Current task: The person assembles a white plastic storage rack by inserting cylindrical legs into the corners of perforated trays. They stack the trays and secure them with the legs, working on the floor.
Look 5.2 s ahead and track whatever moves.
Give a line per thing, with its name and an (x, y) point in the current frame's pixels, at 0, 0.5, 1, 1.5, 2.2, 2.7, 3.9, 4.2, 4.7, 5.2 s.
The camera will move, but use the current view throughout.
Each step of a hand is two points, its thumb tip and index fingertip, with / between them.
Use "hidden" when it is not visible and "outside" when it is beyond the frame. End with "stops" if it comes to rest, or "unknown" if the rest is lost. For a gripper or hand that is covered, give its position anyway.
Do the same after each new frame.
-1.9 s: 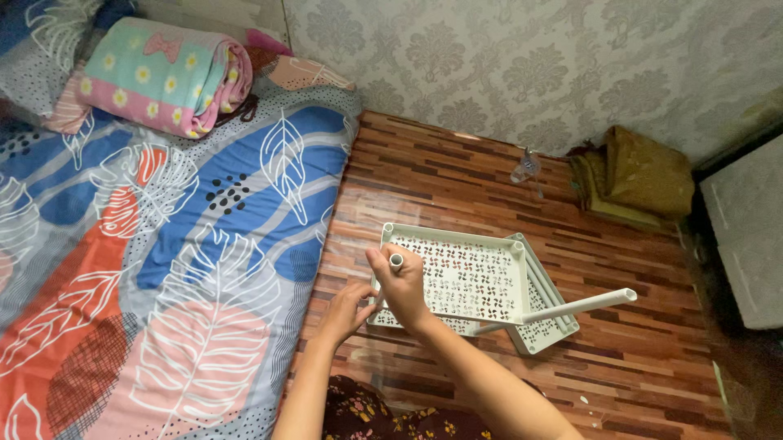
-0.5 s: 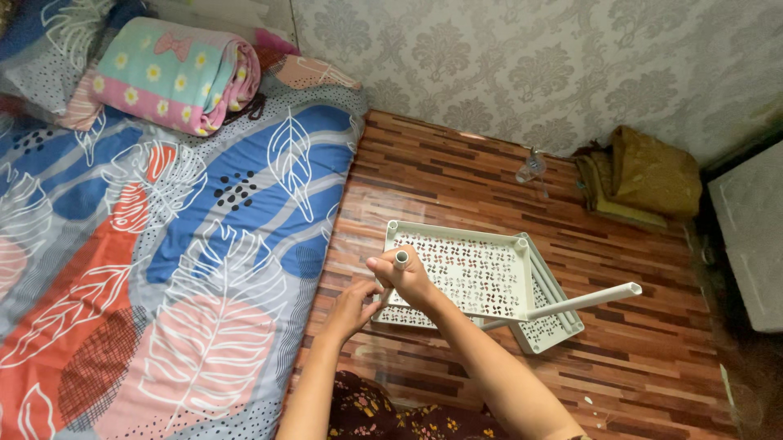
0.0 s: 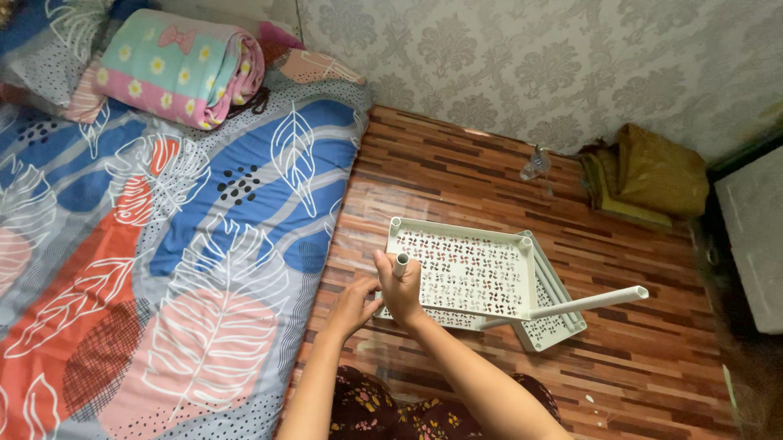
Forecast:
white plastic rack with perforated trays: (460, 274) (460, 274) (459, 272) (458, 273) (447, 275) (443, 274) (445, 267) (444, 264) (446, 260) (452, 259)
white cylindrical leg: (394, 279) (393, 277) (394, 277) (396, 278) (372, 275) (365, 274) (429, 333) (397, 316) (394, 303) (406, 297)
left hand: (382, 302)/(383, 286) (383, 300)/(384, 284) (382, 301)/(381, 286) (382, 301)/(384, 284) (386, 312)/(362, 289) (429, 305)/(410, 303) (415, 273)/(412, 262) (407, 260)/(406, 250) (375, 270)/(380, 272) (471, 345)/(467, 329)
right hand: (378, 253)/(385, 282) (369, 263)/(386, 286) (384, 253)/(390, 281) (374, 268)/(386, 290) (481, 336)/(479, 340) (518, 300)/(518, 289) (497, 316)/(488, 314) (477, 323)/(474, 321) stops

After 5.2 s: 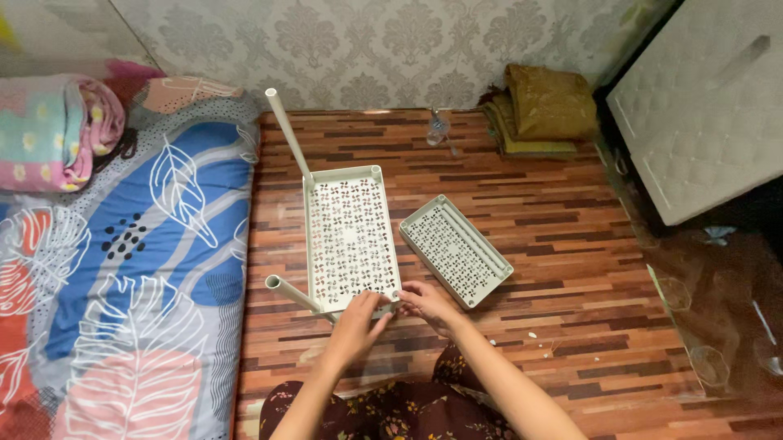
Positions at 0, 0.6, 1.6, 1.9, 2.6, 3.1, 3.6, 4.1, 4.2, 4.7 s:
white cylindrical leg: (469, 238) (469, 238) (471, 240) (470, 238) (461, 235) (426, 264) (407, 271) (395, 271) stops
left hand: (386, 318)/(381, 304) (371, 280)/(372, 264) (373, 281)/(373, 263) (374, 281)/(373, 263) (371, 278)/(367, 266) (385, 294)/(361, 265) stops
right hand: (397, 293)/(395, 291) (461, 287)/(459, 281) (485, 279)/(490, 274) (492, 257)/(497, 255) (503, 217)/(501, 212) (445, 238)/(445, 231) (413, 247)/(408, 237) (385, 233)/(388, 248) (396, 226)/(400, 251) (396, 233)/(405, 258)

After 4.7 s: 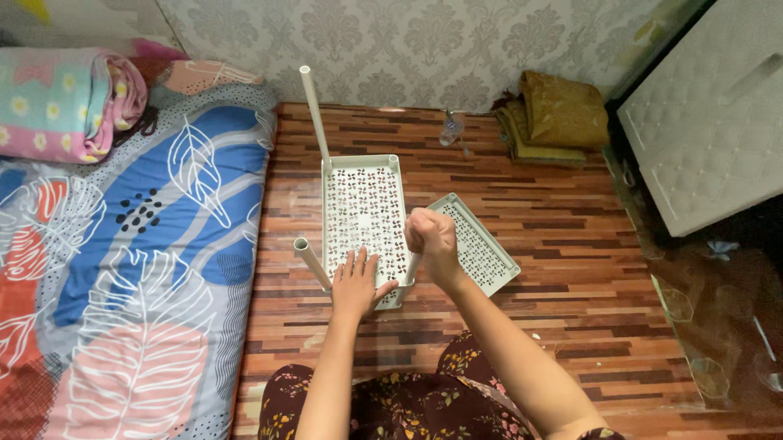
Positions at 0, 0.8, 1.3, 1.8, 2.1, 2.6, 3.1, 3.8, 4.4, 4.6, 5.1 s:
right hand: (418, 216)/(424, 241) (399, 228)/(415, 255) (411, 230)/(411, 259) (397, 242)/(416, 263) (404, 240)/(412, 264) (409, 238)/(407, 265) (406, 238)/(411, 259) (411, 216)/(419, 247) (410, 233)/(415, 258) (413, 233)/(411, 258) (406, 241)/(413, 261)

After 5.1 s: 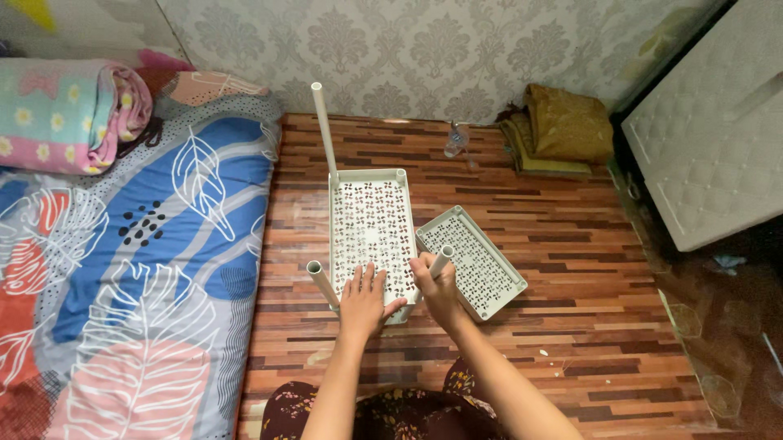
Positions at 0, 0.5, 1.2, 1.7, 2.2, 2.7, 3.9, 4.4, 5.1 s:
right hand: (415, 262)/(423, 282) (426, 239)/(425, 270) (414, 261)/(416, 285) (409, 273)/(417, 298) (426, 245)/(427, 271) (420, 250)/(433, 279) (416, 258)/(430, 286) (431, 242)/(436, 271) (425, 244)/(437, 272)

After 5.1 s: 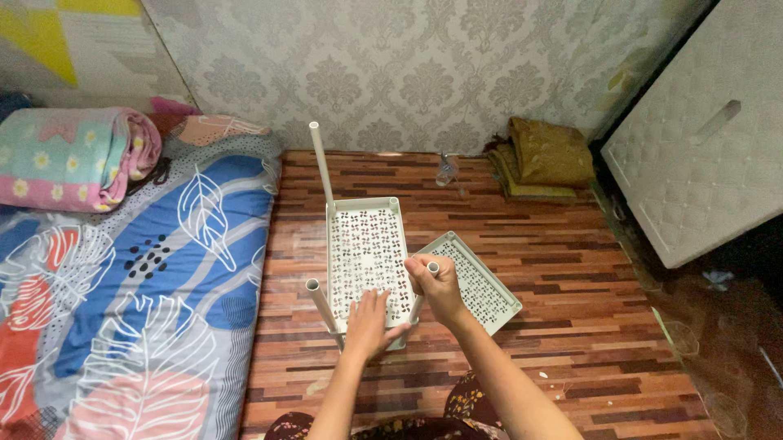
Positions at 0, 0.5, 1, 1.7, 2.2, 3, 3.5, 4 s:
white plastic rack with perforated trays: (368, 268) (365, 269) (339, 275) (344, 269) (358, 264) stops
white cylindrical leg: (324, 308) (309, 308) (254, 299) (248, 236) (270, 207) (259, 215) stops
white cylindrical leg: (423, 292) (411, 301) (349, 325) (290, 307) (281, 283) (255, 300) stops
left hand: (407, 323)/(387, 289) (422, 301)/(419, 299) (363, 315)/(365, 320) (302, 294)/(302, 284) (289, 268)/(290, 259) (390, 293)/(388, 281) (391, 273)/(386, 257) (391, 277)/(387, 259)
right hand: (410, 262)/(422, 288) (422, 252)/(423, 263) (392, 263)/(387, 249) (392, 284)/(391, 279) (395, 291)/(393, 289) (426, 315)/(415, 288) (481, 321)/(478, 304) (489, 301)/(492, 287)

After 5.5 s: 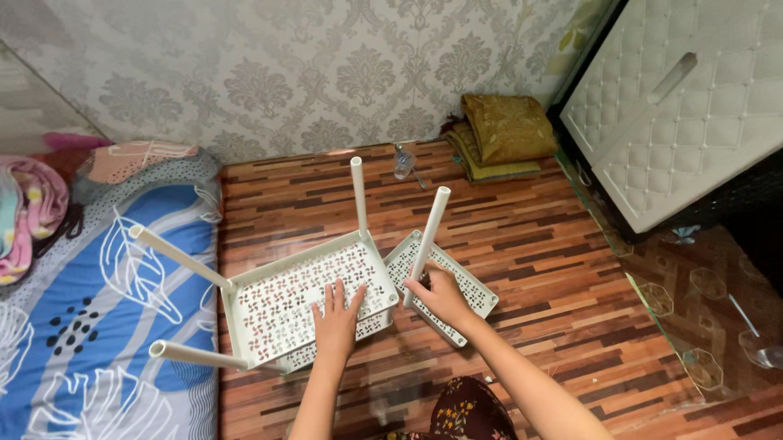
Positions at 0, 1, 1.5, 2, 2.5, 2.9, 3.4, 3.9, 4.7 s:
white cylindrical leg: (426, 244) (405, 271) (413, 278) (404, 280) (393, 285) (391, 295) (406, 291) (394, 283) (408, 284)
left hand: (347, 316)/(363, 283) (352, 330)/(367, 300) (350, 329)/(369, 300) (347, 331)/(369, 303) (359, 357)/(332, 300) (318, 340)/(328, 301) (312, 335)/(327, 297) stops
right hand: (407, 282)/(413, 276) (391, 305)/(397, 295) (395, 309)/(399, 301) (395, 316)/(394, 307) (373, 282)/(379, 276) (370, 262)/(380, 295) (401, 255)/(403, 283) (378, 262)/(398, 287) (386, 275)/(403, 298)

